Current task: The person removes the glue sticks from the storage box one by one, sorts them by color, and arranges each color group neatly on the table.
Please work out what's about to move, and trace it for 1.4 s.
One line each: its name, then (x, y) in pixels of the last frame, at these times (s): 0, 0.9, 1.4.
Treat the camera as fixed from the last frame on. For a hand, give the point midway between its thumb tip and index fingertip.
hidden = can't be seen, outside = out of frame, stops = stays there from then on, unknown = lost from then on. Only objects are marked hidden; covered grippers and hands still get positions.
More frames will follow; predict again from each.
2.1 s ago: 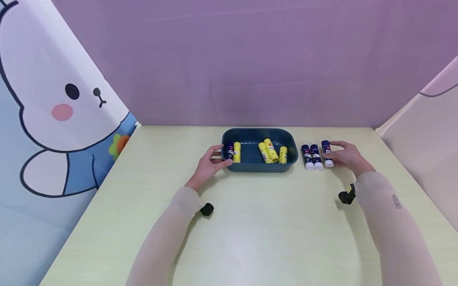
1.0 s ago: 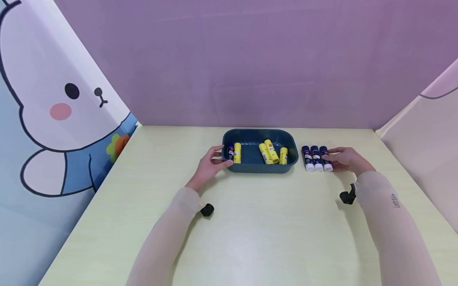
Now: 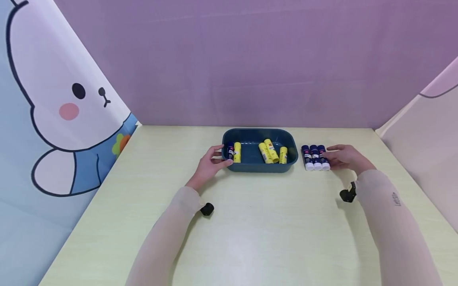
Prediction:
right hand: (325, 152) (317, 138) (296, 129)

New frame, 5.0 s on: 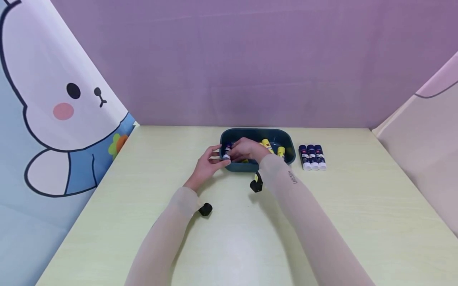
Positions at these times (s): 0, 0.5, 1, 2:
blue glue stick with white end: (228, 152) (227, 150) (227, 150) (235, 142)
right hand: (226, 152) (227, 148) (226, 147) (235, 137)

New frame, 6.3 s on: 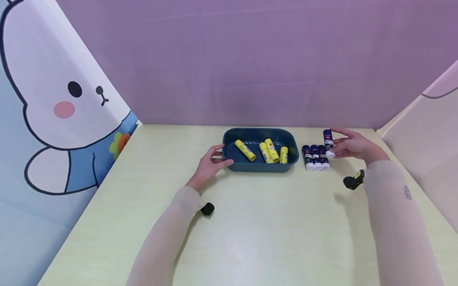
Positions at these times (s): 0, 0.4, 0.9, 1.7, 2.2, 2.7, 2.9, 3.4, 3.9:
blue glue stick with white end: (328, 143) (334, 149) (334, 156) (332, 158) stops
right hand: (332, 139) (337, 145) (337, 153) (333, 157) (334, 157) (335, 146) (331, 143) (317, 139) (301, 135)

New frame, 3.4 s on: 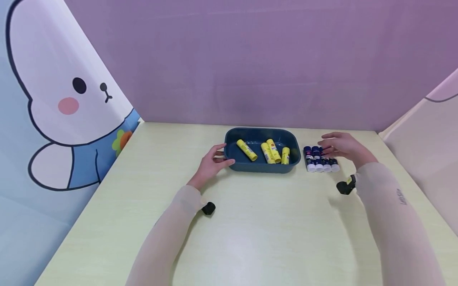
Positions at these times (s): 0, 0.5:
right hand: (319, 140) (303, 136)

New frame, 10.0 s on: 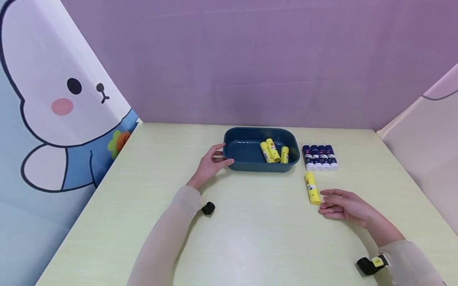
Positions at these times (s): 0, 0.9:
right hand: (321, 196) (319, 173)

